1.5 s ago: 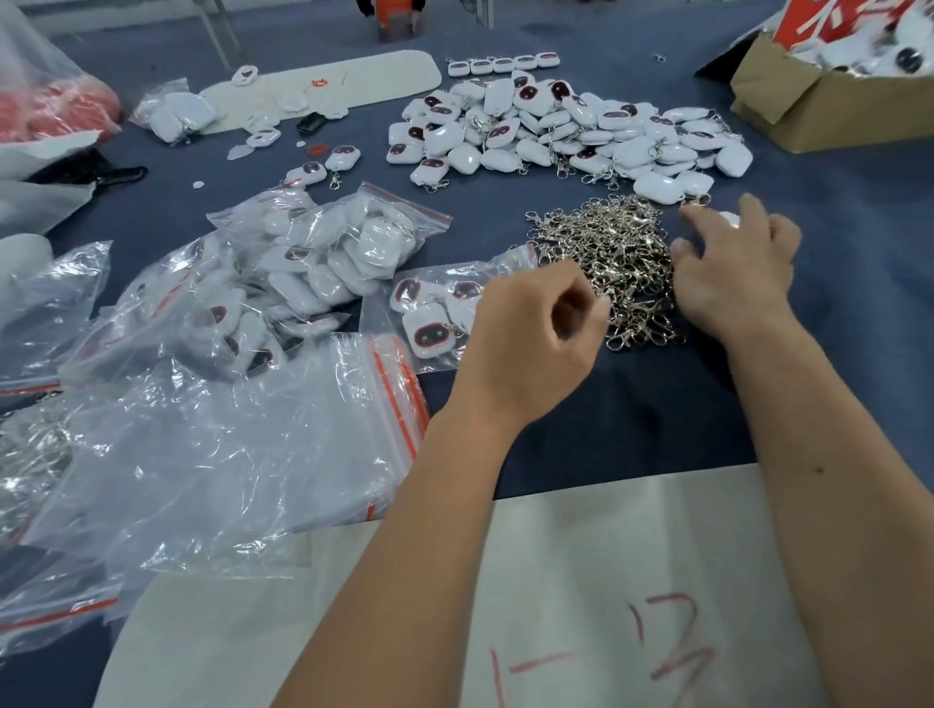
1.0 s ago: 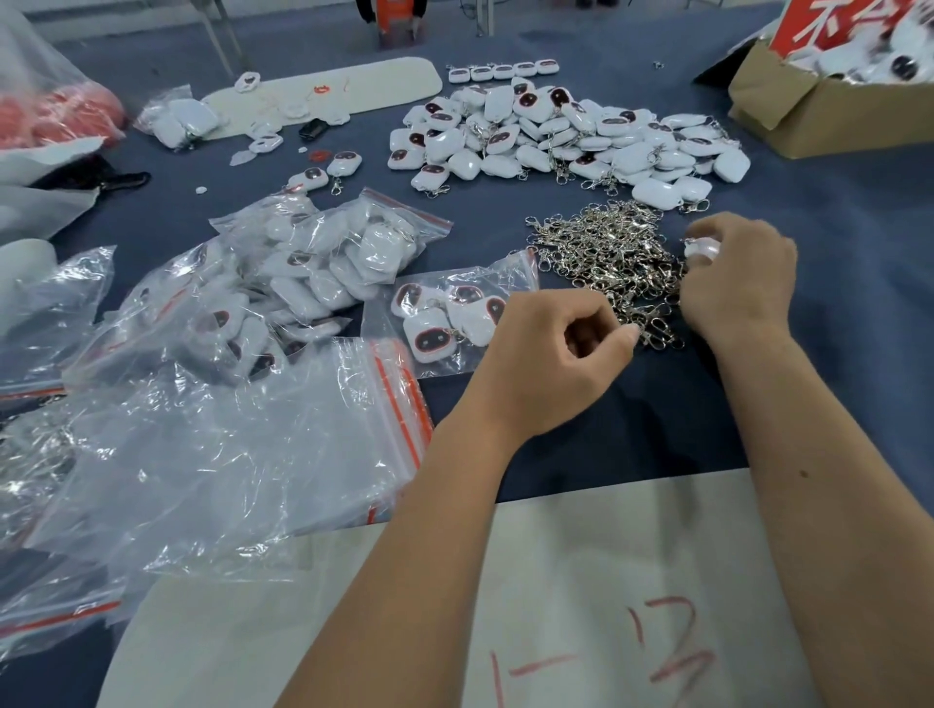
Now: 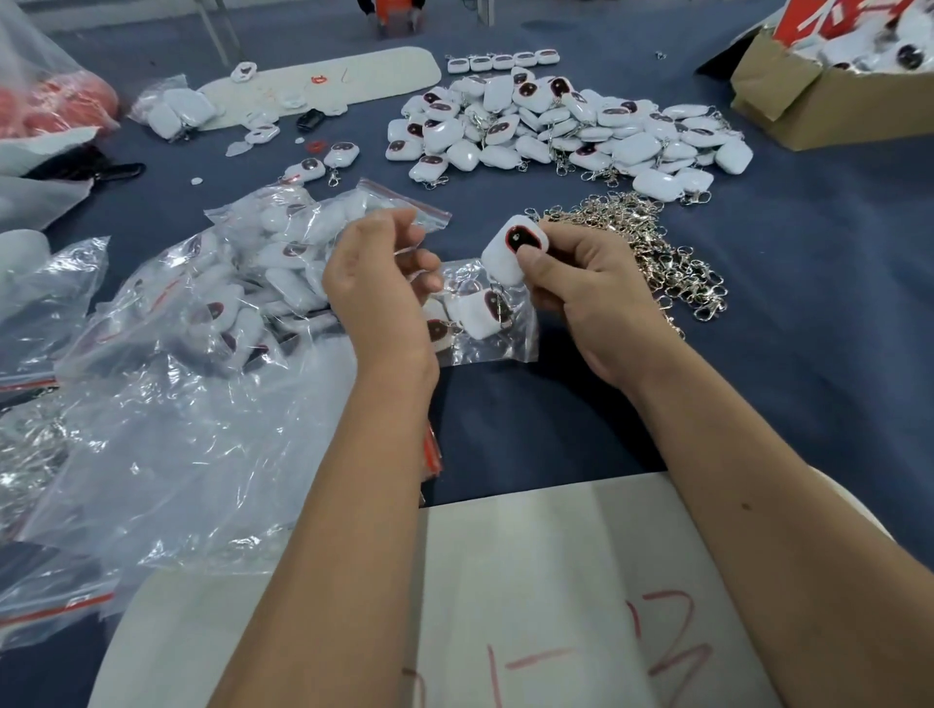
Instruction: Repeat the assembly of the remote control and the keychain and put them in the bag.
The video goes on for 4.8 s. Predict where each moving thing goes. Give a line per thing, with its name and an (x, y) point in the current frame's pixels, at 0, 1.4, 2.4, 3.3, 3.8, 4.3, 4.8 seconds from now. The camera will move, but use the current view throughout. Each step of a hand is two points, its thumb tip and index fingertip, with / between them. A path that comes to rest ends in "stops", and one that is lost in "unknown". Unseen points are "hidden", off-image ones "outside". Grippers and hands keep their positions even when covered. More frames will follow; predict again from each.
small clear zip bag of remotes: (467, 314) (467, 314) (465, 297) (441, 303) (428, 306) (422, 300) (414, 303)
white remote keychain: (514, 250) (501, 243) (550, 221) hidden hidden hidden hidden
white remote keychain: (658, 185) (658, 185) (658, 185) (658, 185) (653, 186) (650, 187) (654, 160)
left hand: (387, 228)/(415, 225) (484, 222)/(489, 234) (490, 264)/(496, 262) (477, 229)/(481, 238) (573, 266)/(561, 289) (560, 296)/(544, 319) (546, 268)/(531, 301)
right hand: (518, 259)/(502, 254) (506, 261)/(497, 266) (551, 229)/(537, 235) (493, 300)/(474, 286) (637, 175)/(616, 173) (661, 207)/(636, 177) (664, 155)/(641, 139)

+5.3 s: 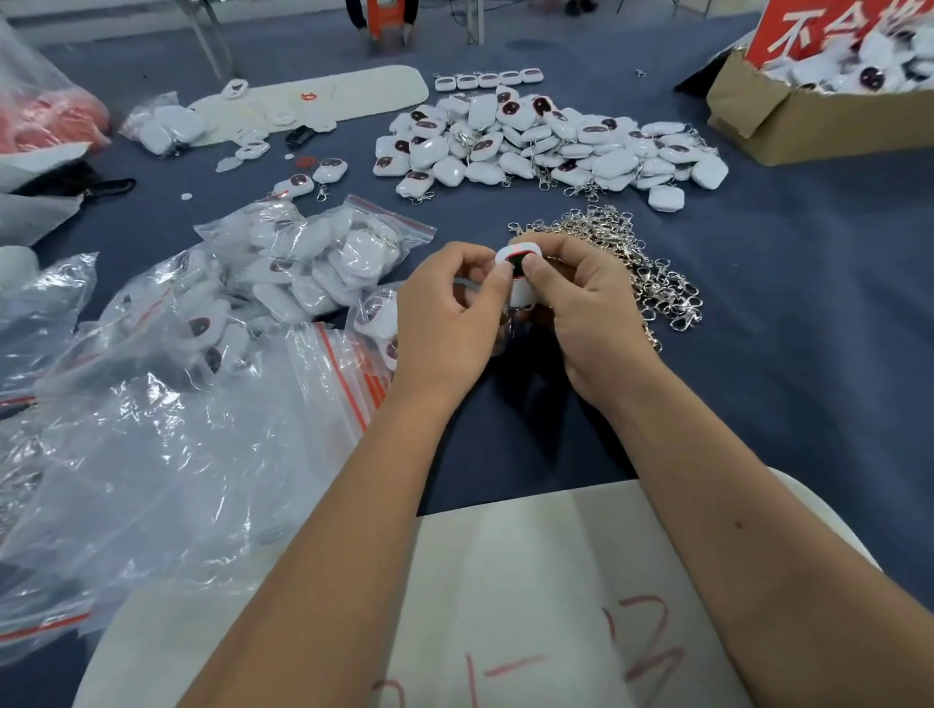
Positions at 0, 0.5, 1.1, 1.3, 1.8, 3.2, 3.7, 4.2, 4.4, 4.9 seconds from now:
small clear zip bag of remotes: (387, 321) (385, 321) (382, 322) (381, 322) (385, 320) (442, 308) stops
white remote keychain: (520, 272) (515, 268) (499, 253) (499, 250) (533, 237) hidden hidden hidden hidden hidden
white remote keychain: (414, 184) (414, 184) (414, 184) (414, 184) (414, 184) (414, 184) (440, 200) (462, 213) (490, 198) (497, 257)
left hand: (504, 261)/(500, 267) (506, 256)/(506, 248) (485, 252)/(486, 257) (488, 244)/(489, 254) (498, 267)/(461, 265) (387, 204)/(412, 233) (357, 220)/(394, 240) (352, 205)/(382, 226) (400, 194)/(429, 222) (484, 246)/(480, 253)
right hand: (526, 264)/(511, 256) (519, 258)/(506, 251) (500, 276)/(493, 232) (499, 273)/(496, 229) (529, 256)/(533, 219) (540, 206)/(521, 211) (438, 218)/(387, 180) (469, 220)/(455, 208) (471, 222)/(483, 177) (502, 303)/(507, 237)

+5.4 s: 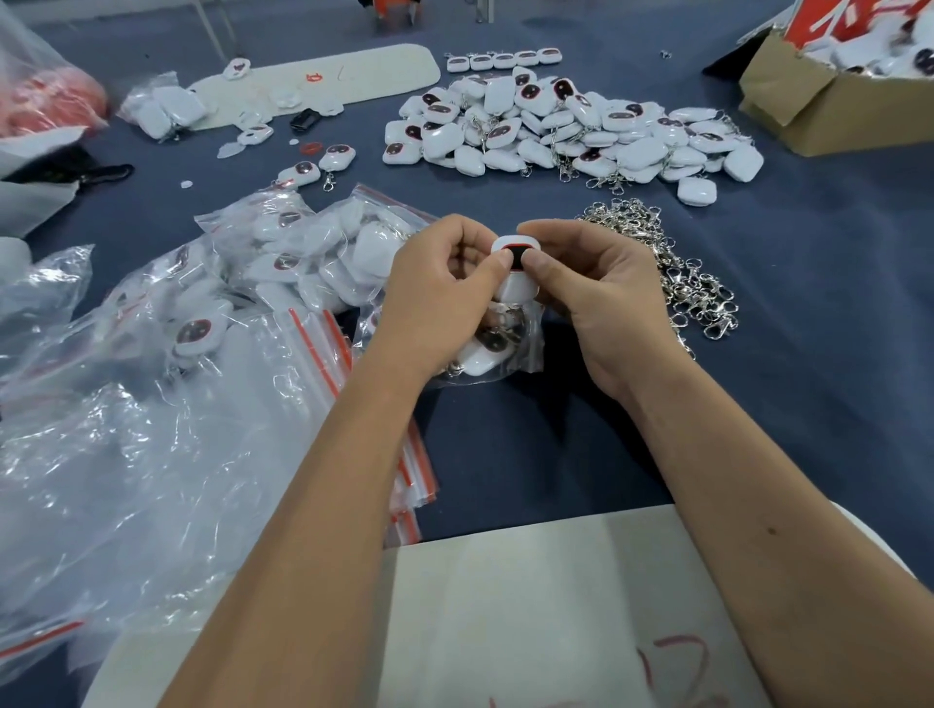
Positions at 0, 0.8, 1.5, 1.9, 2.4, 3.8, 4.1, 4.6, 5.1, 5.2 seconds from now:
small clear zip bag of remotes: (482, 343) (482, 343) (482, 343) (407, 322) (427, 315) (427, 318) (426, 316) (463, 319) stops
white remote keychain: (515, 267) (516, 271) (517, 254) (570, 222) (514, 251) hidden hidden hidden hidden hidden
white remote keychain: (698, 191) (698, 191) (698, 191) (698, 191) (698, 191) hidden hidden (572, 215) (527, 262) (526, 260)
left hand: (499, 254)/(496, 257) (503, 259)/(498, 265) (496, 242)/(493, 252) (566, 274)/(522, 284) (478, 257)/(481, 278) (573, 297)/(563, 304) (568, 296)/(564, 304) (531, 244)/(525, 212) (525, 245)/(523, 254) (525, 246)/(522, 256)
right hand: (527, 260)/(522, 239) (528, 267)/(523, 250) (518, 280)/(522, 257) (568, 245)/(571, 229) (537, 254)/(537, 254) (669, 218)/(660, 196) (670, 213)/(657, 209) (591, 216)/(591, 190) (542, 266)/(536, 242) (543, 264)/(537, 241)

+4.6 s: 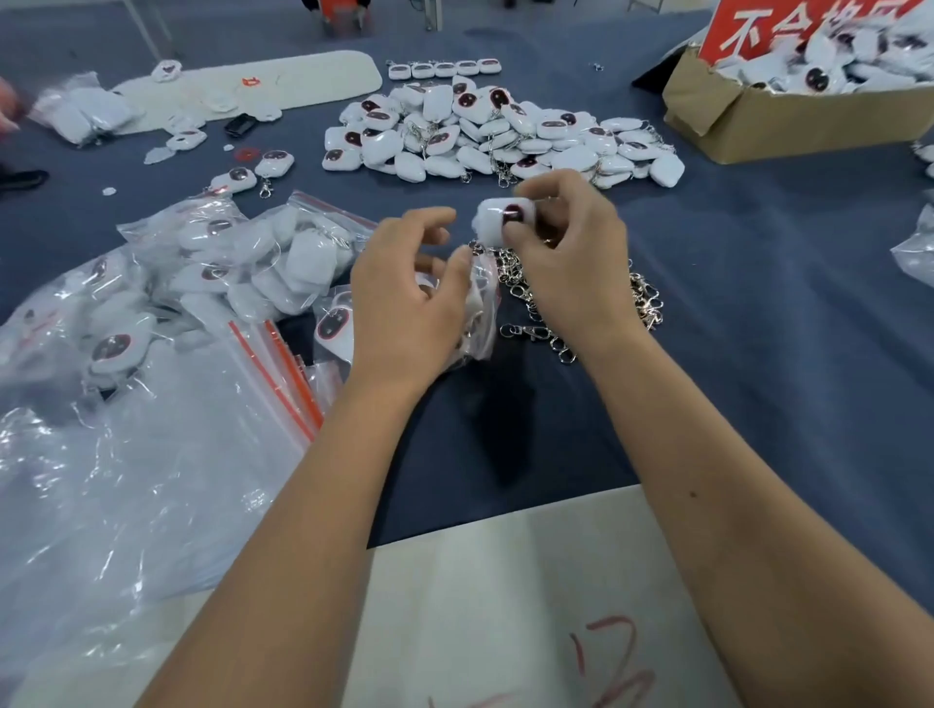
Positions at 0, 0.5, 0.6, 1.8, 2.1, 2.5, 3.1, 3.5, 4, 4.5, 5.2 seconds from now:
small clear zip bag of remotes: (401, 324) (398, 327) (396, 327) (417, 328) (417, 328) (404, 324) (386, 321) (390, 315) (328, 336) (390, 314) (390, 316)
white remote keychain: (504, 220) (459, 268) (458, 265) (446, 247) (459, 248) (484, 233) (518, 216) (462, 267) hidden hidden hidden
white remote keychain: hidden hidden hidden (566, 161) (566, 161) (566, 161) (566, 161) (566, 161) (566, 161) (551, 174) (533, 190)
left hand: (463, 249)/(457, 218) (459, 250)/(457, 259) (458, 251)/(456, 260) (441, 234)/(440, 242) (451, 236)/(450, 235) (434, 248)/(446, 259) (491, 294)/(464, 275) (427, 262)/(424, 248) (421, 239)/(424, 239) (441, 250)/(439, 258) (452, 261)/(451, 266)
right hand: (522, 220)/(520, 196) (478, 270)/(471, 246) (478, 268)/(472, 246) (450, 269)/(451, 272) (461, 272)/(459, 273) (484, 252)/(478, 256) (523, 227)/(521, 221) (490, 255)/(474, 260) (445, 288)/(419, 300) (552, 181)/(534, 154) (556, 189)/(533, 155)

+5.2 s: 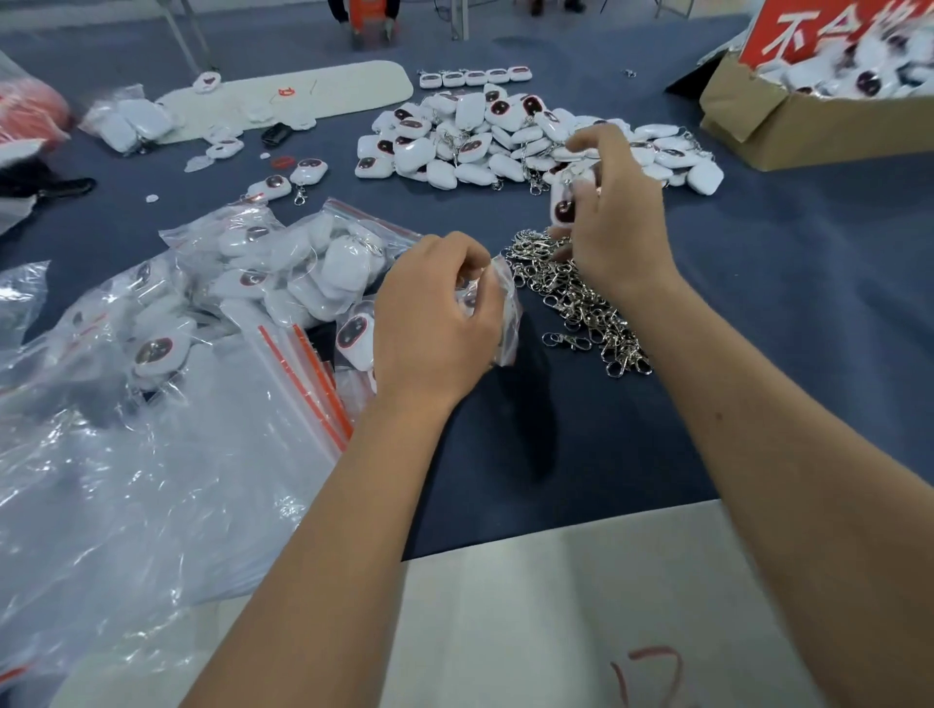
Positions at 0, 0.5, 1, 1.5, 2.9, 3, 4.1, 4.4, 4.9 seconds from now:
small clear zip bag of remotes: (423, 324) (424, 329) (423, 329) (429, 327) (429, 325) (429, 324) (406, 326) (403, 320) (373, 342)
white remote keychain: (571, 199) (521, 262) (510, 267) (493, 267) (555, 231) (551, 234) hidden hidden hidden
left hand: (487, 270)/(486, 274) (498, 248)/(505, 242) (498, 260)/(499, 260) (485, 261)/(484, 261) (550, 308)/(495, 280) (521, 307)/(498, 281) (439, 242)/(442, 247) (432, 228)/(434, 233) (482, 252)/(483, 257)
right hand: (593, 197)/(570, 162) (500, 279)/(499, 281) (520, 268)/(505, 267) (512, 266)/(508, 254) (545, 250)/(541, 251) (543, 252)/(541, 253) (494, 301)/(465, 289) (499, 281)/(470, 269) (490, 311)/(459, 315)

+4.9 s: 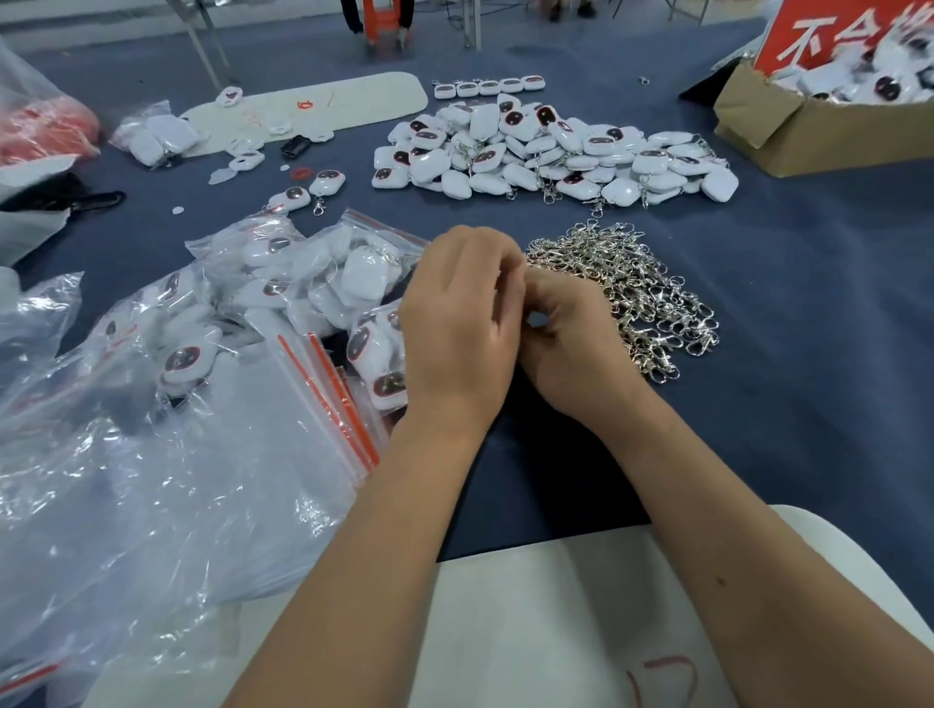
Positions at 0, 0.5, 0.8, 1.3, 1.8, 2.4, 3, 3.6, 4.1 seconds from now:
white remote keychain: (622, 191) hidden hidden hidden (538, 274) (538, 288) (530, 279) (564, 266) (513, 293)
white remote keychain: (578, 188) (578, 188) (578, 188) (584, 207) stops
left hand: (497, 262)/(498, 268) (524, 290)/(536, 293) (522, 286)/(536, 293) (521, 291)/(536, 299) (502, 264)/(507, 266) (496, 274)/(510, 276) (485, 272)/(503, 265) (528, 316)/(510, 274) (473, 273)/(480, 256)
right hand: (505, 320)/(475, 324) (607, 226)/(581, 194) (611, 232)/(591, 200) (621, 229)/(604, 212) (541, 270)/(529, 250) (520, 285)/(522, 267) (519, 285)/(520, 253) (548, 268)/(549, 248) (500, 292)/(513, 287)

